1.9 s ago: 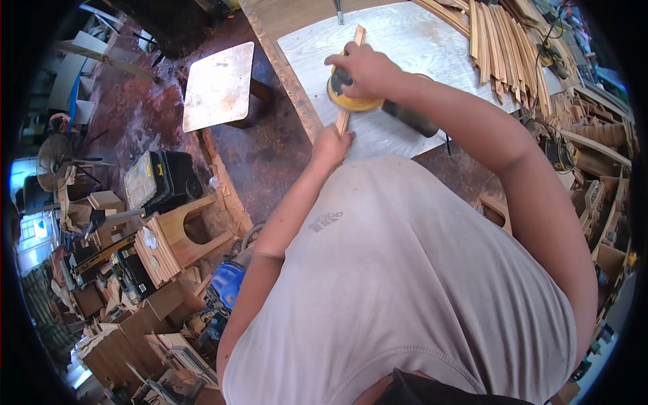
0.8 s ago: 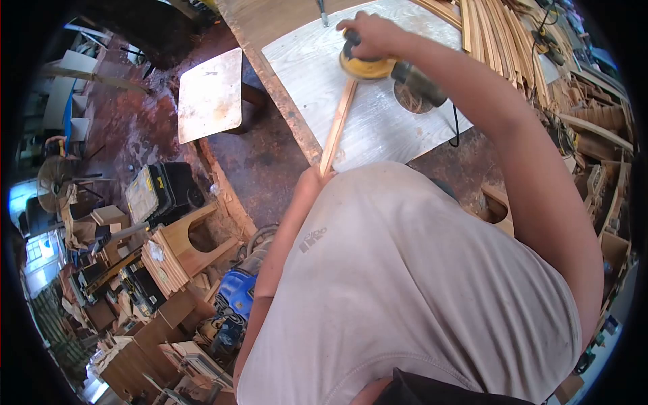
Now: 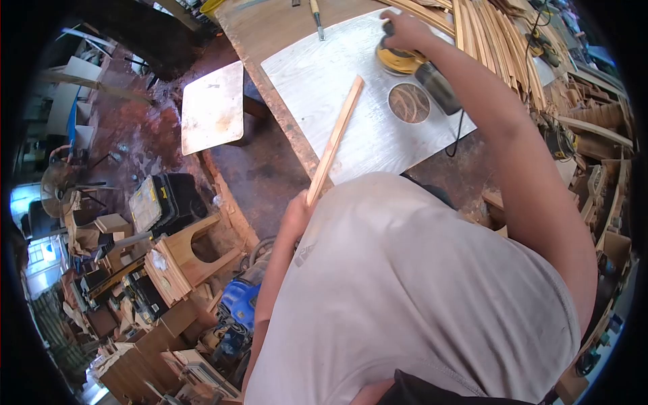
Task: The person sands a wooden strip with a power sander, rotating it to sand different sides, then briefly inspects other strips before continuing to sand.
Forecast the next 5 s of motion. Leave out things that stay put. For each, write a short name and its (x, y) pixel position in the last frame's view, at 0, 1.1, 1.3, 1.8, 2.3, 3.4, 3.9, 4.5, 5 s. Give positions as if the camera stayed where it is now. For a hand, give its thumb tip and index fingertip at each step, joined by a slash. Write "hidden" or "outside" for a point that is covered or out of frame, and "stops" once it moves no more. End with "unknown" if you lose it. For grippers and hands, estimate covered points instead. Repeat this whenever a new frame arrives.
yellow and black power sander: (407, 59) (460, 89) (461, 86) (455, 84) (420, 91) (348, 86) (343, 97) stops
curved wooden strip: (335, 140) (346, 116) (339, 92) (335, 128) (323, 144) (322, 147) stops
left hand: (318, 197)/(313, 197) (336, 102)/(344, 93) (327, 107)/(316, 103) (329, 136)/(329, 146) (316, 156)/(310, 168) (314, 166)/(311, 178) (315, 169)/(312, 180) stops
right hand: (388, 38)/(383, 13) (449, 79)/(443, 50) (449, 74)/(444, 45) (443, 77)/(441, 51) (414, 74)/(415, 51) (333, 74)/(320, 53) (324, 89)/(310, 66) (327, 91)/(311, 72) (323, 88)/(307, 69)

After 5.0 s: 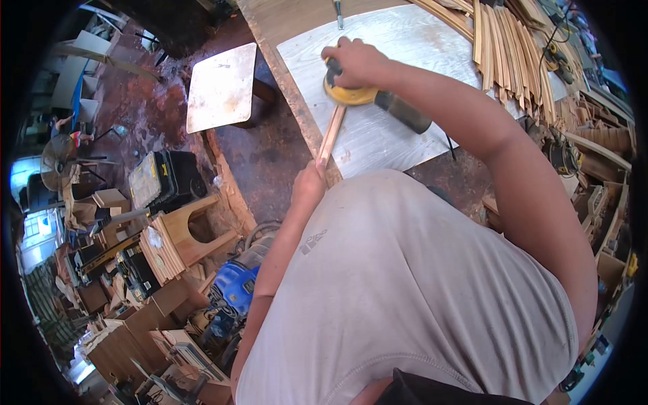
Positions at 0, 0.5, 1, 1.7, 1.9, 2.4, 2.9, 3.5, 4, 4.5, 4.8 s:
yellow and black power sander: (354, 89) (359, 78) (361, 78) (340, 123) (344, 101) (358, 86) (352, 84) (349, 100) (354, 84) (353, 93) (353, 94)
right hand: (340, 76)/(326, 56) (343, 66)/(331, 44) (344, 67)/(332, 46) (327, 113)/(309, 94) (328, 89)/(312, 69) (342, 74)/(328, 52) (334, 71)/(320, 49) (336, 88)/(319, 68) (339, 75)/(325, 54) (342, 79)/(326, 63) (342, 82)/(327, 65)

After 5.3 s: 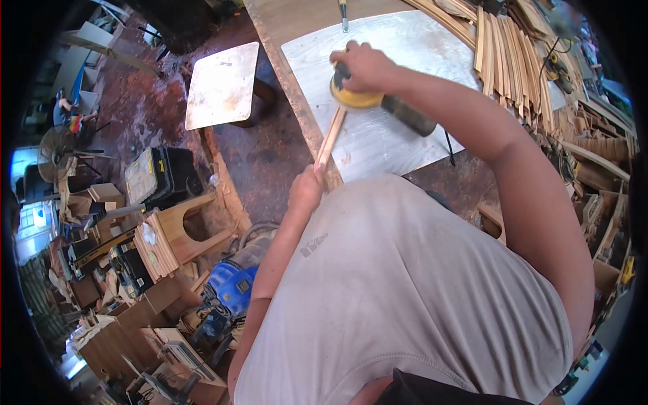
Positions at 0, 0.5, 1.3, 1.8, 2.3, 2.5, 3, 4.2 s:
yellow and black power sander: (360, 92) (409, 77) (417, 78) (410, 82) (405, 81) (401, 81) (405, 86) (402, 78)
curved wooden strip: (330, 139) (317, 137) (320, 78) (314, 100) (300, 93) (291, 99) (284, 87) (439, 14)
left hand: (319, 163)/(314, 172) (307, 165)/(304, 173) (305, 126)/(304, 131) (315, 131)/(317, 130) (286, 107)/(312, 99) (277, 104)/(302, 96) (287, 105)/(296, 99) (380, 134)/(371, 120)
right hand: (347, 83)/(332, 61) (394, 61)/(391, 36) (406, 59)/(405, 31) (398, 61)/(398, 35) (388, 59)/(390, 37) (382, 59)/(383, 38) (371, 72)/(371, 47) (455, 29)/(452, 28)

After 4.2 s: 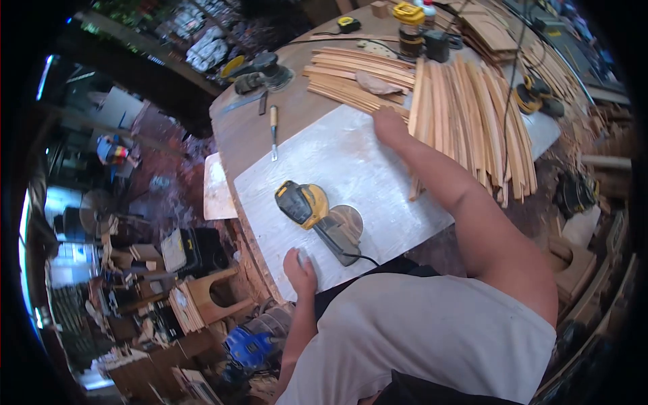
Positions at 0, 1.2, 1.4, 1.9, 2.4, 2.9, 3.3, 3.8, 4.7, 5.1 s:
yellow and black power sander: (312, 211) (312, 211) (312, 211) (312, 211) (312, 211) (312, 211) (312, 211) (311, 207) (257, 250) (271, 214)
curved wooden strip: hidden (249, 199) (224, 213) (222, 252) (275, 250) (258, 276) (253, 277) (262, 255) (269, 251) (271, 250)
left hand: (303, 257)/(294, 247) (204, 222)/(199, 204) (187, 235)/(182, 216) (169, 253)/(162, 229) (207, 245)/(208, 245) (204, 277)/(215, 273) (240, 296)/(246, 298) (257, 286)/(262, 291) (262, 273)/(268, 279) (262, 272)/(269, 279)
right hand: (377, 116)/(376, 114) (310, 228)/(306, 217) (280, 255)/(276, 240) (312, 267)/(300, 253) (355, 251)/(344, 240) (319, 270)/(303, 257) (268, 262)/(256, 259) (287, 206)/(277, 179) (241, 255)/(229, 241) (250, 214)/(239, 197)

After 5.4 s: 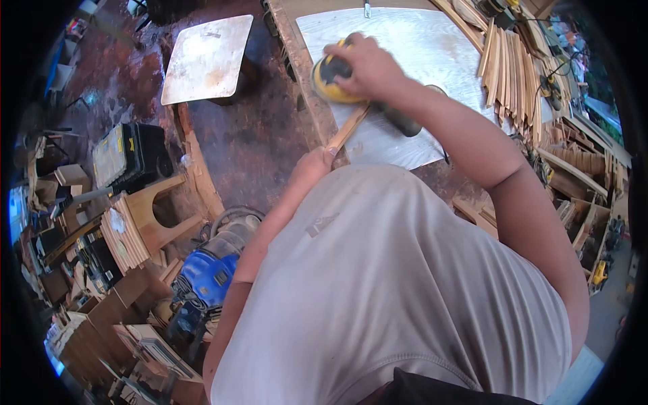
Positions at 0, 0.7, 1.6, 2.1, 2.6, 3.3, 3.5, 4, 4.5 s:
yellow and black power sander: (346, 83) (361, 105) (357, 108) (361, 107) (369, 100) (365, 107) (373, 91) (381, 84) (376, 98)
right hand: (341, 81)/(326, 57) (358, 99)/(347, 72) (354, 98)/(341, 72) (358, 100)/(345, 75) (365, 95)/(352, 71) (364, 106)/(348, 83) (370, 89)/(356, 65) (378, 77)/(367, 52) (371, 90)/(359, 65)

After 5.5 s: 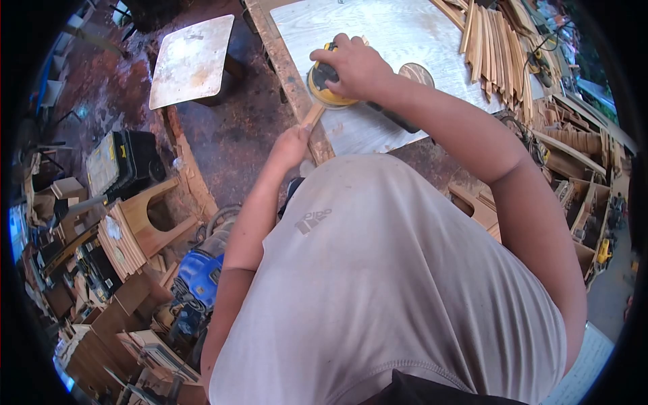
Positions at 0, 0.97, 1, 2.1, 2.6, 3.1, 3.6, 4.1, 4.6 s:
yellow and black power sander: (337, 85) (343, 75) (349, 69) (342, 69) (348, 63) (343, 72) (350, 63) (364, 42) (362, 55)
left hand: (308, 120)/(302, 138) (308, 122)/(304, 136) (308, 122)/(303, 137) (304, 124)/(300, 139) (305, 124)/(299, 137) (302, 121)/(297, 134) (303, 126)/(299, 140) (301, 131)/(298, 148) (304, 137)/(299, 152)
right hand: (330, 78)/(314, 55) (337, 63)/(322, 40) (340, 58)/(326, 35) (333, 60)/(319, 35) (340, 52)/(326, 28) (335, 62)/(322, 37) (341, 48)/(329, 27) (354, 24)/(344, 4) (352, 36)/(341, 15)

